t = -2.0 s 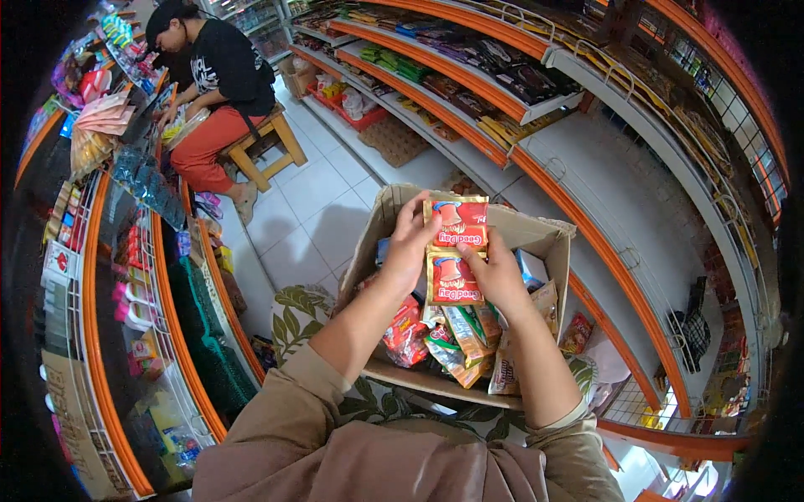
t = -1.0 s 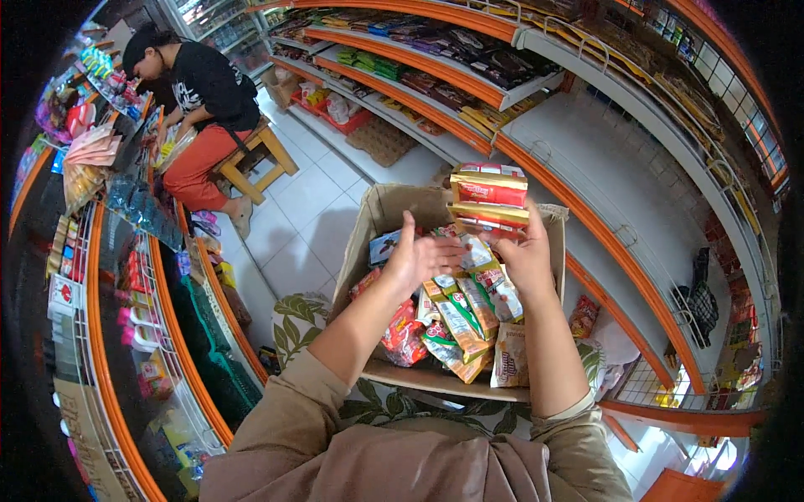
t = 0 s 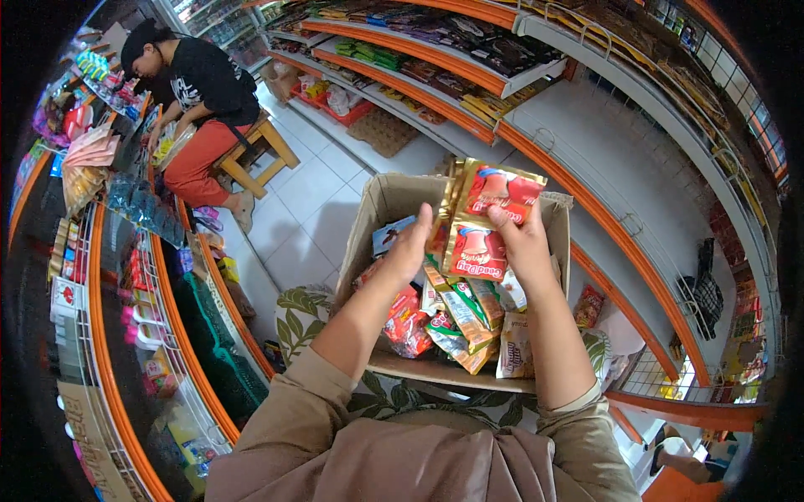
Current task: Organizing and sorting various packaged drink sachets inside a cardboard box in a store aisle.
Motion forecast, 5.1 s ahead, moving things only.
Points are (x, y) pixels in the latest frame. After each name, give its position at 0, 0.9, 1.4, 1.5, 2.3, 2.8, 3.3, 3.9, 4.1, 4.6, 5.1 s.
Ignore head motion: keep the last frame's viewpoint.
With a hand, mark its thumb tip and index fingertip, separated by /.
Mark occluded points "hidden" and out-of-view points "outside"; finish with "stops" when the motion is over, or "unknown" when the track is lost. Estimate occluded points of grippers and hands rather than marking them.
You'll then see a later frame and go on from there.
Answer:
red Good Day sachet strip: (487, 221) (459, 241) (465, 269) (470, 257) (433, 214) (454, 245) (625, 317) (660, 332) (657, 324) (658, 325) (669, 329)
left hand: (425, 208)/(446, 221) (454, 228)/(454, 219) (467, 245)/(474, 245) (449, 223)/(466, 235) (412, 213)/(399, 195) (434, 226)/(438, 212) (484, 312)/(502, 286) (483, 312)/(504, 295) (480, 312)/(500, 287) (491, 315)/(501, 286) (500, 319)/(502, 289)
right hand: (487, 209)/(503, 187) (473, 211)/(471, 202) (483, 234)/(484, 240) (492, 221)/(492, 230) (459, 224)/(458, 223) (453, 240)/(460, 229) (615, 315)/(607, 292) (675, 319)/(675, 316) (677, 301)/(681, 300) (673, 302)/(686, 302) (647, 317)/(675, 336)

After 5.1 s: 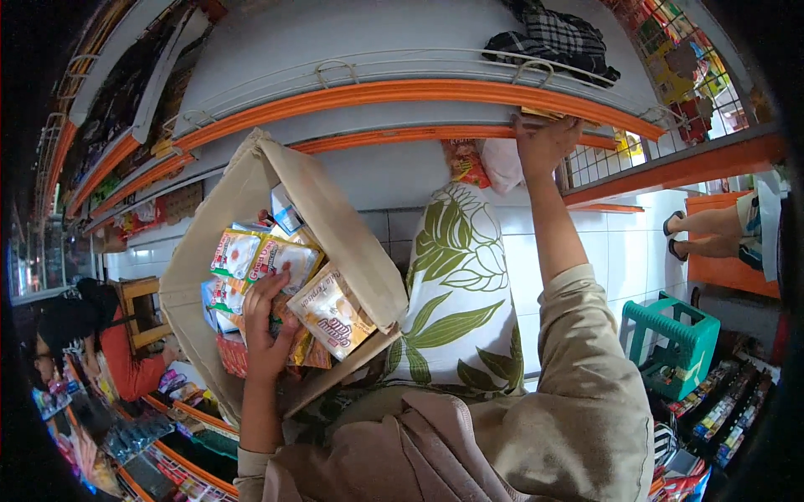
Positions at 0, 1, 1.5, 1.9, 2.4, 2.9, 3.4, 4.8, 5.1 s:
white-green Good Day cappuccino sachet strip: (258, 261) (258, 261) (258, 261) (258, 261) (258, 261) (258, 261) (278, 287) (120, 195) (150, 158)
beige Creamy Latte sachet strip: (332, 310) (332, 310) (332, 310) (332, 310) (248, 336) (216, 417) stops
left hand: (298, 316)/(286, 280) (295, 313)/(288, 283) (297, 313)/(276, 276) (267, 291)/(251, 272) (257, 287)/(250, 274) (240, 288)/(229, 277) (232, 280)/(218, 273) (186, 310)/(207, 309) (218, 293)/(250, 283)
right hand: (516, 116)/(569, 108) (531, 120)/(579, 122) (532, 147)/(560, 137) (341, 295)/(313, 268) (311, 308)/(305, 290) (251, 271)/(252, 250) (258, 253)/(263, 238) (104, 214)/(111, 194) (131, 164)/(138, 138)

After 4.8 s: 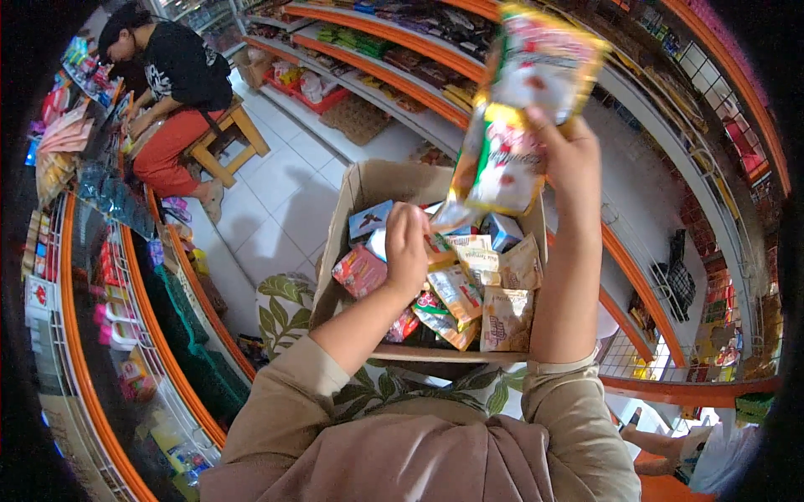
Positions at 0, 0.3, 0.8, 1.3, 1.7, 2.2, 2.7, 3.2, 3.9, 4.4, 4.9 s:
white-green Good Day cappuccino sachet strip: (521, 119) (551, 139) (442, 225) (455, 210) (481, 210) (529, 205) (551, 200) (488, 221) (413, 199) (467, 199) (529, 189)
left hand: (417, 210)/(425, 229) (455, 233)/(464, 251) (402, 195)/(427, 186) (447, 228)/(433, 190) (390, 187)/(449, 202) (422, 198)/(473, 224) (434, 214)/(450, 207) (426, 211)/(405, 162) (349, 167)/(370, 153) (397, 191)/(398, 171) (472, 252)/(475, 222)
right hand: (529, 119)/(528, 114) (561, 134)/(563, 125) (446, 192)/(445, 197) (465, 193)/(454, 195) (491, 220)/(486, 195) (571, 204)/(552, 169) (595, 211)/(579, 156) (540, 251)/(510, 186) (451, 235)/(446, 201) (480, 208)/(489, 161) (565, 167)/(579, 148)

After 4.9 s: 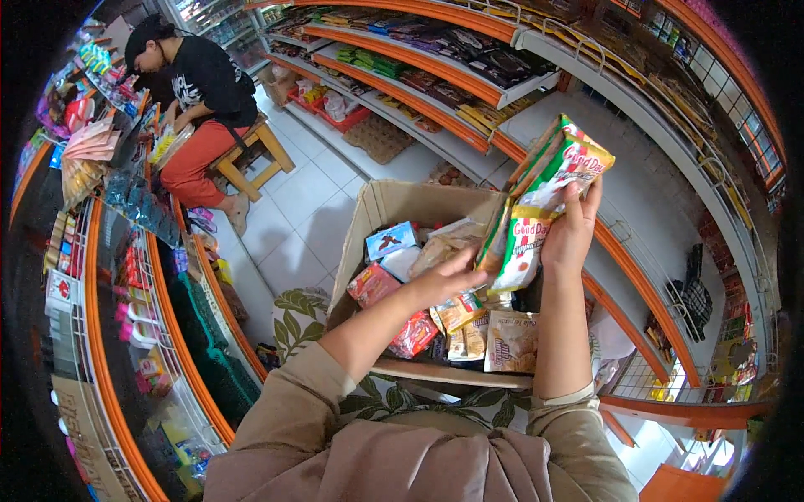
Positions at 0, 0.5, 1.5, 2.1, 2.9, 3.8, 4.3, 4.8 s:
white-green Good Day cappuccino sachet strip: (538, 207) (535, 207) (583, 202) (439, 235) (606, 312) (626, 305) (631, 310) (633, 306)
left hand: (482, 270)/(487, 240) (494, 271)/(485, 236) (382, 191)/(451, 194) (427, 220)/(431, 205) (469, 264)/(474, 238) (488, 288)/(486, 267) stops
right hand: (571, 183)/(587, 163) (564, 181)/(556, 174) (599, 187)/(582, 167) (440, 222)/(454, 195) (634, 286)/(615, 279) (655, 280)/(656, 277) (650, 293)/(664, 286) (618, 305)/(647, 306)

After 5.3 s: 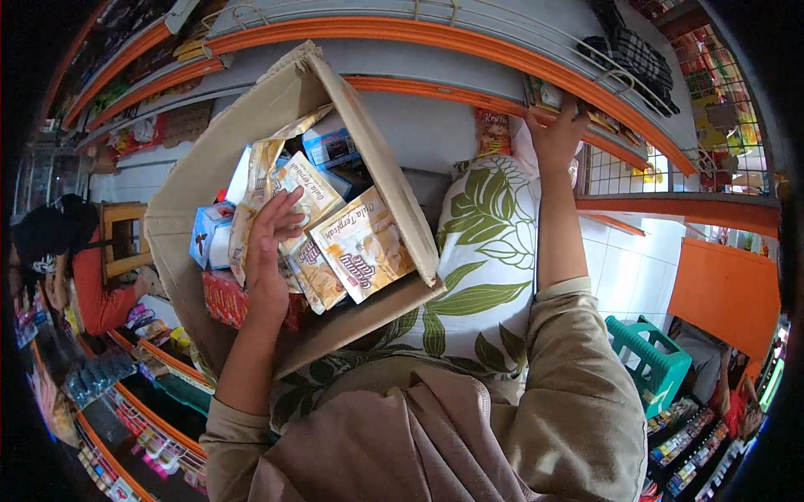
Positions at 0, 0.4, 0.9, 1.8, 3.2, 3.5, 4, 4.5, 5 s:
white-green Good Day cappuccino sachet strip: (548, 95) (554, 97) (562, 102) (567, 108) (546, 126) stops
beige Creamy Latte sachet strip: (327, 231) (327, 231) (327, 231) (327, 231) (308, 194) (241, 187) (230, 190) (221, 235) (228, 145)
left hand: (264, 235)/(282, 193) (265, 234)/(282, 192) (268, 232)/(285, 196) (269, 230)/(287, 199) (232, 217)/(202, 201) (204, 214)/(183, 206) (220, 211)/(205, 185) (191, 220)/(178, 204) (220, 222)/(232, 176)
right hand: (531, 110)/(573, 90) (536, 100)/(576, 90) (533, 109)/(594, 113) (534, 105)/(587, 122) (283, 156)/(324, 160) (229, 110)/(229, 112) (224, 111)/(232, 96) (216, 225)/(209, 192) (231, 72)/(219, 72)

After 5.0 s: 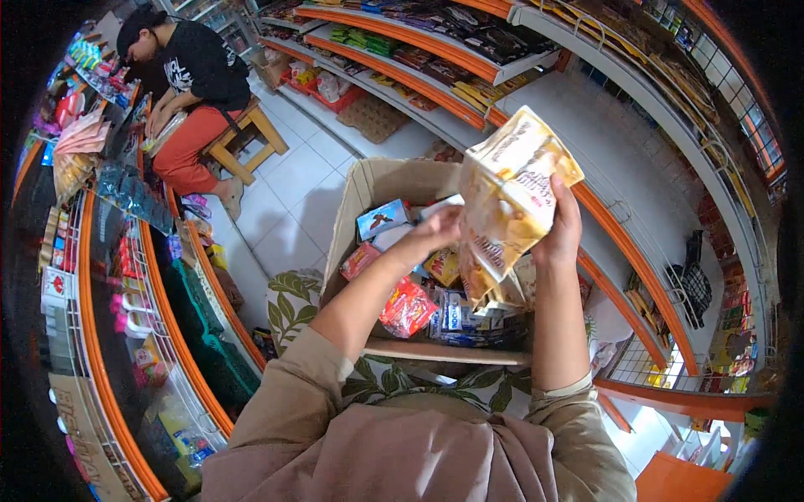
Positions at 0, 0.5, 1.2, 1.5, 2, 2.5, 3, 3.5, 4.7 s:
beige Creamy Latte sachet strip: (513, 201) (498, 187) (433, 203) (461, 199) (517, 168) (456, 214) (462, 213) (454, 223) (463, 195)
left hand: (459, 230)/(467, 209) (447, 212)/(446, 206) (414, 190)/(417, 174) (400, 177)/(420, 164) (413, 182)/(461, 215) (435, 205)/(444, 197) (449, 223)/(441, 192) (449, 222)/(443, 198) (377, 183)/(437, 179)
right hand: (556, 177)/(539, 163) (575, 181)/(567, 161) (486, 214)/(485, 165) (478, 203)/(477, 187) (534, 178)/(533, 163) (482, 192)/(476, 193) (484, 189)/(487, 194) (496, 186)/(544, 162) (491, 186)/(483, 187)

